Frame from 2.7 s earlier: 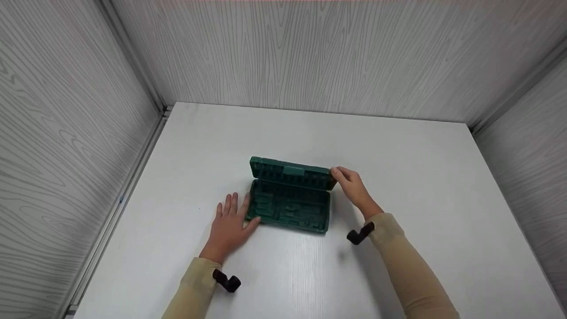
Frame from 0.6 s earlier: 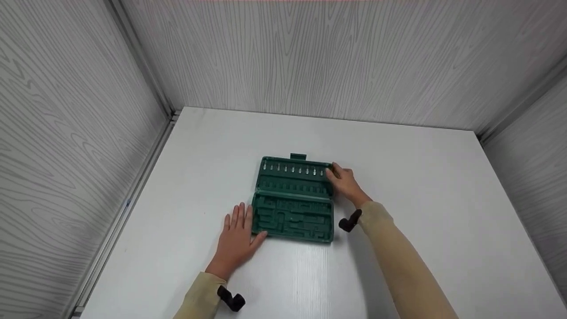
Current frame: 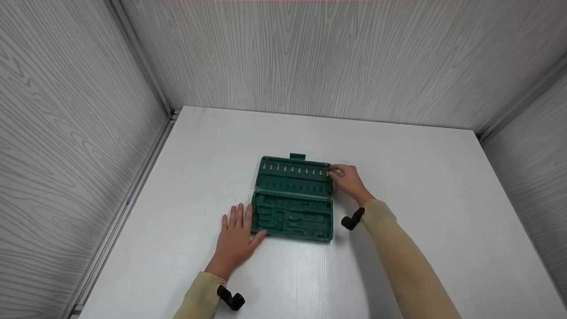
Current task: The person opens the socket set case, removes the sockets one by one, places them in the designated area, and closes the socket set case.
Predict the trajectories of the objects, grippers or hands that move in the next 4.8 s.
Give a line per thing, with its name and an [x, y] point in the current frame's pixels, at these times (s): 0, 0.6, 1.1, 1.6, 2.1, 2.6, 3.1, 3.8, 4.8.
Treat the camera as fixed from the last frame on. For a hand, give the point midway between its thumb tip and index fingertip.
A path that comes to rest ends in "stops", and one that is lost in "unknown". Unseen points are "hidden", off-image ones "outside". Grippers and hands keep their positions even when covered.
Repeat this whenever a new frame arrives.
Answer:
small metal bit socket: [328, 173] [328, 172] [328, 173] [328, 173] [329, 171] [335, 167] [355, 182] [363, 186] [363, 188]
right hand: [325, 166] [323, 166] [323, 167] [324, 167] [324, 167] [332, 163] [351, 179] [359, 182] [354, 171]

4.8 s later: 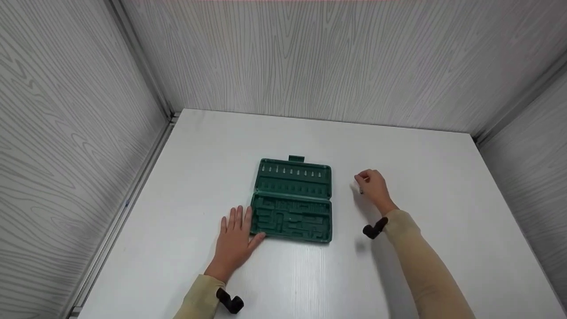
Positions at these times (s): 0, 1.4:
right hand: [352, 173] [315, 168]

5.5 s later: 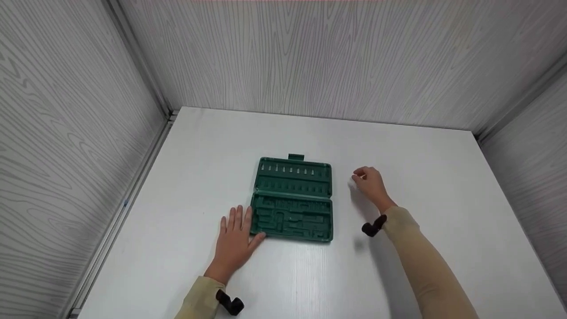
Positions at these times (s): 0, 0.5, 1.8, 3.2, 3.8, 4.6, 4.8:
small metal bit socket: [313, 172] [313, 172] [313, 172] [329, 165] [358, 168] [384, 185] [384, 187]
right hand: [350, 171] [320, 164] [309, 166] [326, 162] [354, 166] [380, 182] [379, 186]

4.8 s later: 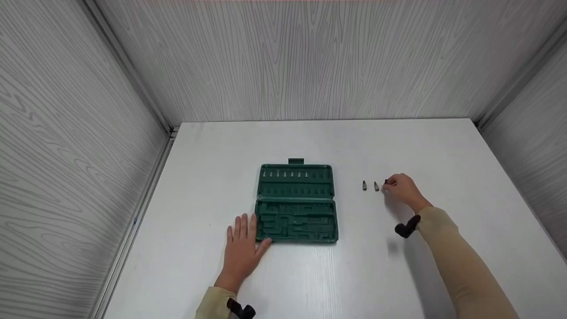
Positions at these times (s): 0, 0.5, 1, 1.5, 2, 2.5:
right hand: [381, 182] [379, 183] [383, 183] [382, 182] [364, 168] [325, 165]

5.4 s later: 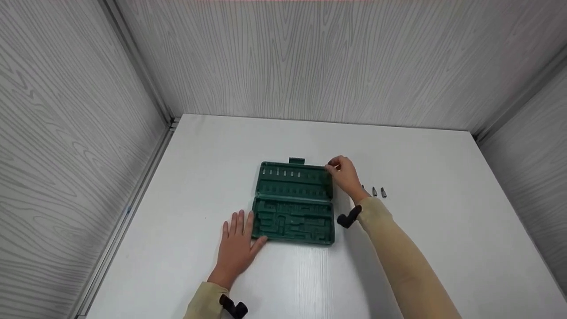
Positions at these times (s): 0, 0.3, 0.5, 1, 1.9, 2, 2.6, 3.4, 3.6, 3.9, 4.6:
small metal bit socket: [328, 165] [338, 172] [348, 176] [377, 184] [396, 194] stops
right hand: [324, 161] [334, 168] [344, 173] [373, 181] [391, 190] [391, 191] [389, 190] [391, 183] [383, 176] [364, 172] [313, 168]

